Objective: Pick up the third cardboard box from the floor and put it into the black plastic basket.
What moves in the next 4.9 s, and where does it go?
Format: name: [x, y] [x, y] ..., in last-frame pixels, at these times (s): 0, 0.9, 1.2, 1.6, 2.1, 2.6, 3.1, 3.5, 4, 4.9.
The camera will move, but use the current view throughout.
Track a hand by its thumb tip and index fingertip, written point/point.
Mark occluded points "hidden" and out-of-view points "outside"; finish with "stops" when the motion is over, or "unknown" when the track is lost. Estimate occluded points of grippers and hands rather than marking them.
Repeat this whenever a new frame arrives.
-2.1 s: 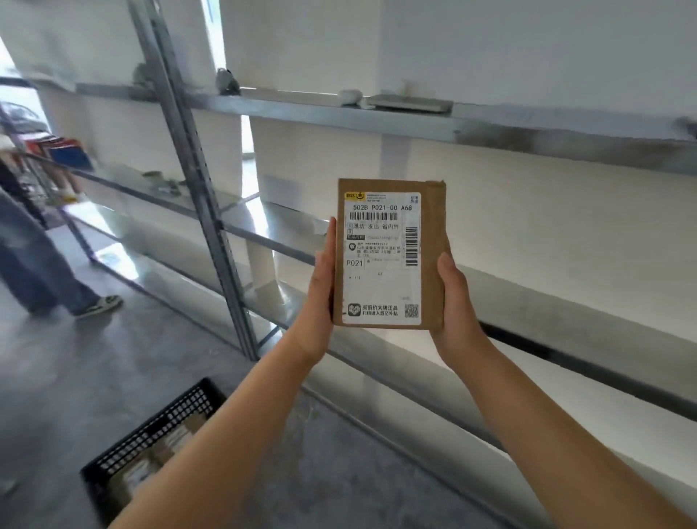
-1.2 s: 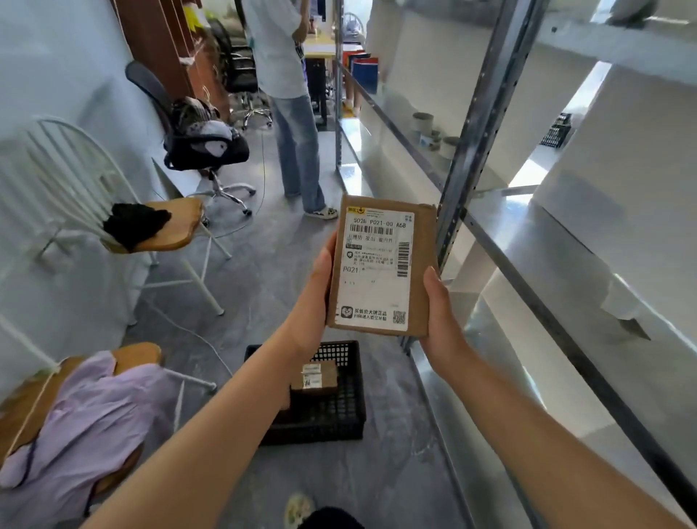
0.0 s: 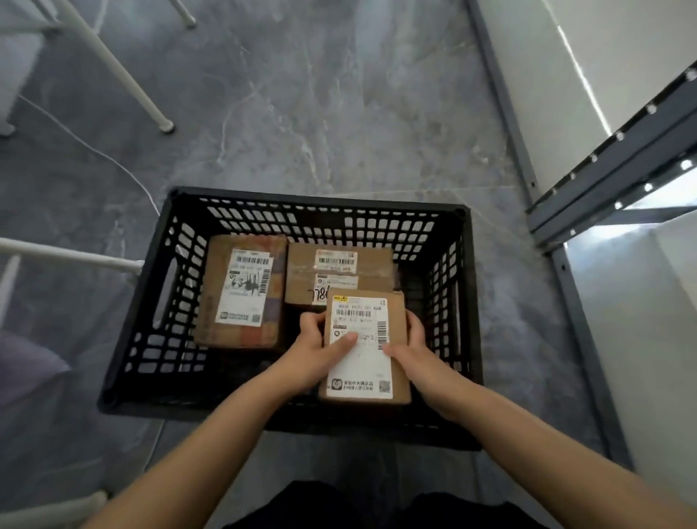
small cardboard box with yellow-logo label: [365, 347] [313, 346] [313, 346] [232, 304] [232, 304] hidden hidden hidden hidden hidden
left hand: [351, 329]/[327, 314] [289, 334]/[290, 331] [305, 335]/[290, 316] [326, 213]/[329, 192] unknown
right hand: [380, 339]/[402, 303] [327, 347]/[356, 315] [322, 345]/[352, 327] [416, 227]/[417, 193] unknown

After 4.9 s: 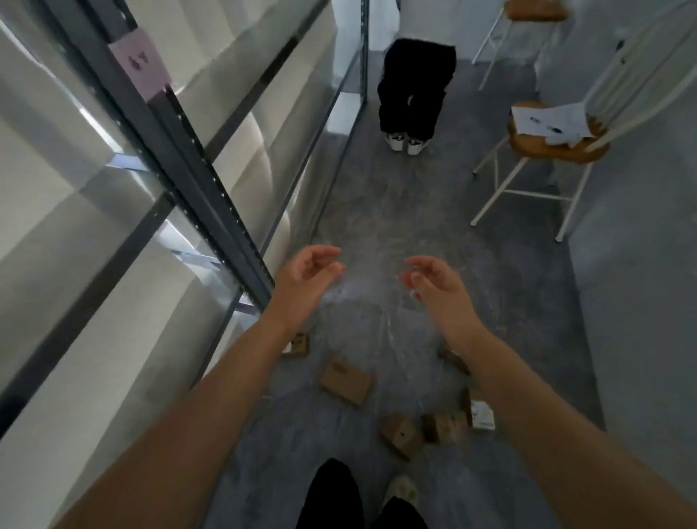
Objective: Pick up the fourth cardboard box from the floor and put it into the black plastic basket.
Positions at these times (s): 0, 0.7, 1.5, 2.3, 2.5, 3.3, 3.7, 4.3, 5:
flat cardboard box with blue-logo label: [346, 381] [348, 381] [369, 261] [349, 92] [299, 91] hidden hidden hidden hidden
left hand: [339, 267]/[342, 254] [339, 361]/[330, 355] [316, 232]/[331, 239] [237, 61]/outside outside unknown
right hand: [415, 280]/[408, 270] [370, 379]/[374, 370] [425, 257]/[430, 234] [482, 36]/outside [408, 84]/[377, 65] unknown

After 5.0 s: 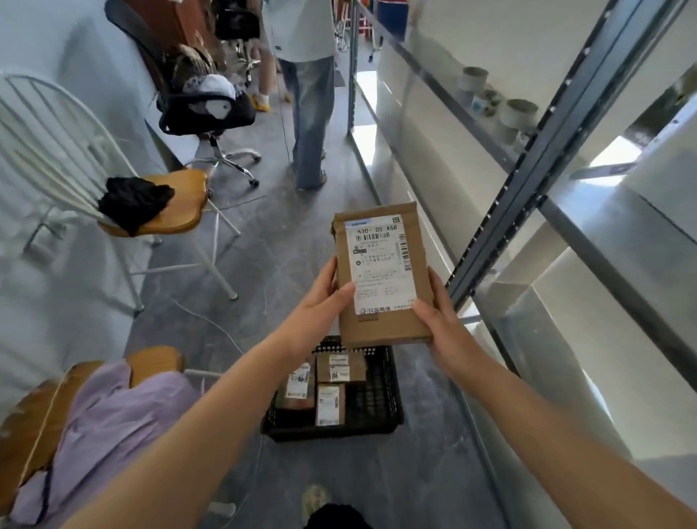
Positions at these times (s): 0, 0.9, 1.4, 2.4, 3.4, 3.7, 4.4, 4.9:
flat cardboard box with blue-logo label: [382, 275] [360, 382] [368, 396] [294, 371] [300, 354] [300, 354] hidden hidden
left hand: [356, 281]/[346, 248] [348, 380]/[348, 383] [353, 390]/[349, 389] [287, 368]/[280, 366] [313, 339]/[315, 334] [351, 233]/[356, 228] [566, 43]/[588, 37] unknown
right hand: [405, 296]/[421, 258] [366, 370]/[359, 366] [366, 397]/[359, 383] [300, 372]/[305, 361] [333, 332]/[331, 329] [388, 233]/[383, 226] outside unknown

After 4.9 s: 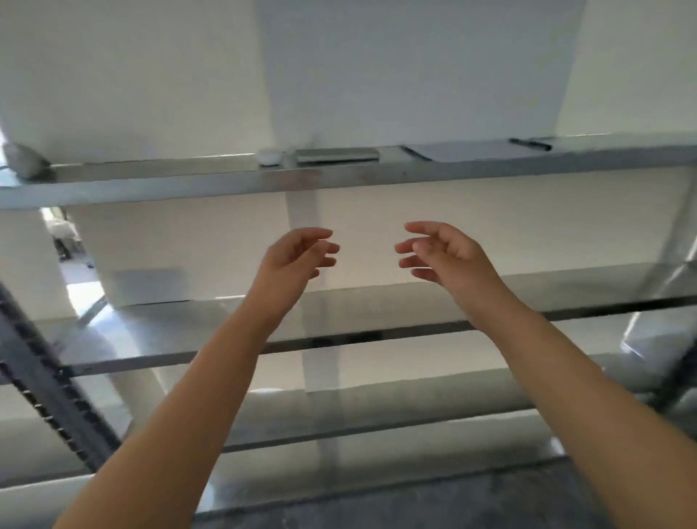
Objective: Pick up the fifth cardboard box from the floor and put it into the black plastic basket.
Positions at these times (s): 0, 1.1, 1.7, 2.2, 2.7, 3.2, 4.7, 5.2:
left hand: [324, 240]/[336, 232] outside outside outside outside outside outside outside
right hand: [416, 240]/[402, 226] outside outside outside outside outside outside outside

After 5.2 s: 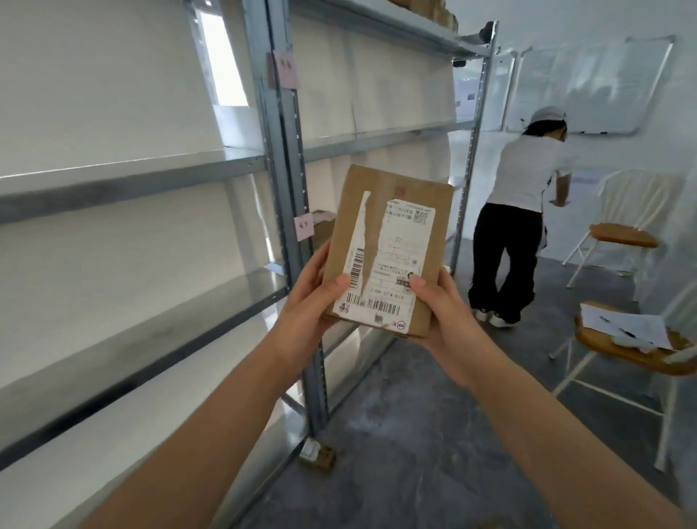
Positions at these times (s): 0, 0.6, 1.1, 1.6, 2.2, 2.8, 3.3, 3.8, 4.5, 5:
cardboard box with torn white label: [387, 251] outside hidden hidden hidden hidden hidden hidden hidden hidden
left hand: [349, 283]/[343, 243] outside unknown
right hand: [406, 282]/[409, 253] outside unknown

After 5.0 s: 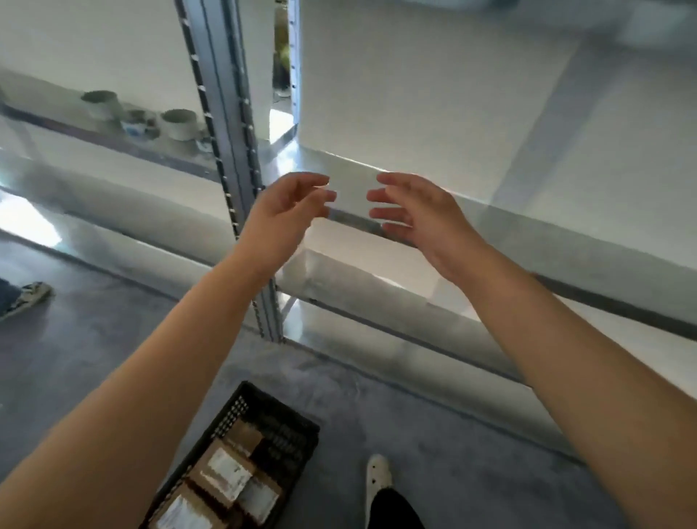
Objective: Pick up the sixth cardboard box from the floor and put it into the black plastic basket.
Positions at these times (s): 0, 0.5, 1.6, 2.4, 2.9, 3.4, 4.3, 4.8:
left hand: [323, 189]/[329, 179] outside outside outside outside outside unknown
right hand: [387, 187]/[373, 177] outside unknown

